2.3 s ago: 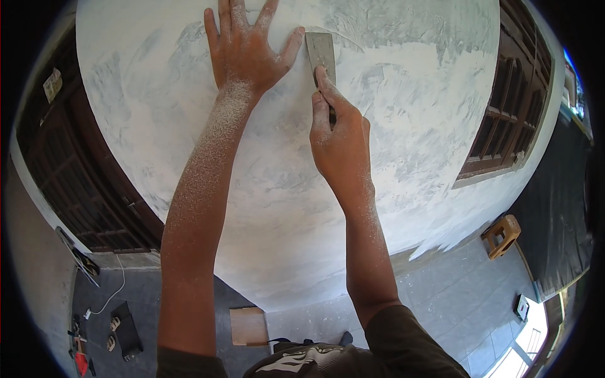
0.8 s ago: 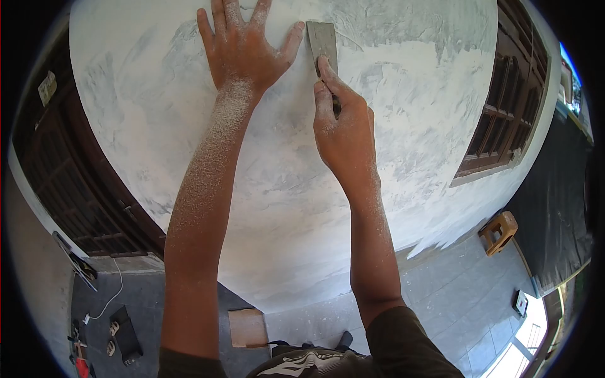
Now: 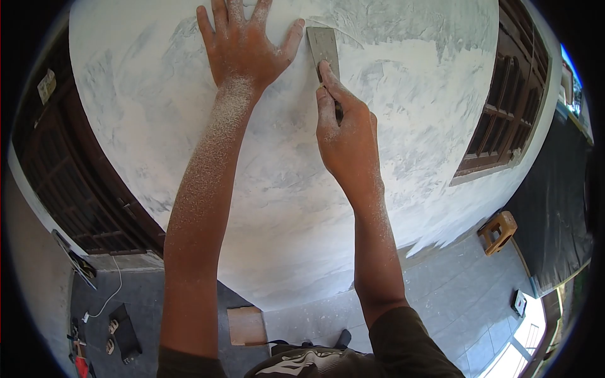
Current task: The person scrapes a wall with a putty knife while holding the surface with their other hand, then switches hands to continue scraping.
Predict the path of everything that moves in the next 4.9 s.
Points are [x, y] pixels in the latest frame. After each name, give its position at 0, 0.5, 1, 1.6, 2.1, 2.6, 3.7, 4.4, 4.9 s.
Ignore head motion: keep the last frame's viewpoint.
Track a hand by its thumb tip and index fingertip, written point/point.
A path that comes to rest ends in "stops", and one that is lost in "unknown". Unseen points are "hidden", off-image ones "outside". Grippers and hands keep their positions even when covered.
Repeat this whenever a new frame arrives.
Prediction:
metal putty knife: [328, 63] [326, 52] [326, 66] [326, 61] [326, 46] [326, 62] [329, 46] [330, 41] [329, 55]
right hand: [325, 95]/[324, 74] [320, 81]/[320, 61] [323, 96]/[323, 73] [321, 90]/[322, 70] [325, 81]/[324, 64] [323, 88]/[324, 66] [327, 78]/[325, 60] [328, 74]/[326, 59] [327, 80]/[324, 62]

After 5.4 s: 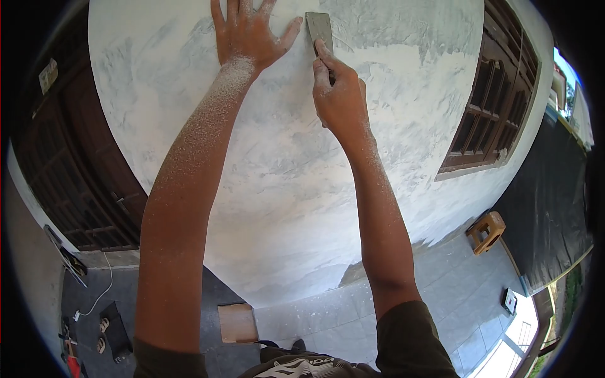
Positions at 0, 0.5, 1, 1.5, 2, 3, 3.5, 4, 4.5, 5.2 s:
metal putty knife: [323, 43] [324, 61] [322, 44] [321, 57] [320, 43] [324, 39] [325, 50] [324, 40] [323, 49] [324, 41]

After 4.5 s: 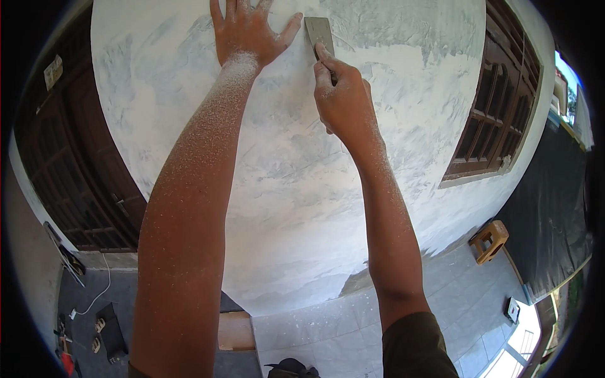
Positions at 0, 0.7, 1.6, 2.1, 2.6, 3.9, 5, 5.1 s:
metal putty knife: [323, 47] [324, 39] [325, 46] [324, 33] [327, 46] [324, 41] [321, 43] [321, 31]
right hand: [321, 67]/[319, 54] [324, 62]/[319, 51] [326, 61]/[321, 48] [326, 56]/[319, 47] [327, 64]/[322, 51] [324, 61]/[319, 48] [317, 61]/[318, 49] [317, 55]/[318, 44]

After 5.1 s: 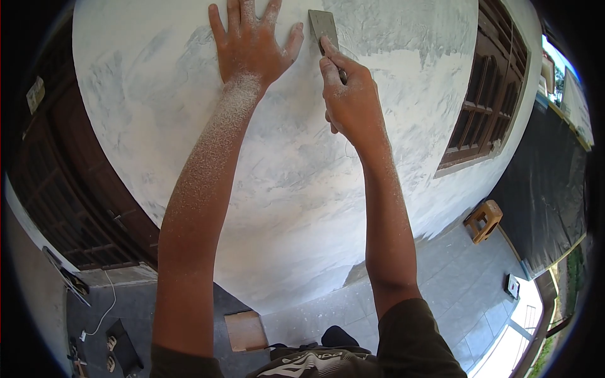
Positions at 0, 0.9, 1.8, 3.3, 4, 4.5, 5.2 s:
metal putty knife: [328, 42] [330, 54] [332, 47] [328, 35] [328, 33] [329, 46] [327, 36]
right hand: [326, 68]/[324, 54] [328, 73]/[327, 54] [329, 65]/[328, 46] [325, 59]/[326, 40] [326, 57]/[324, 40] [327, 71]/[323, 58] [326, 64]/[322, 49]

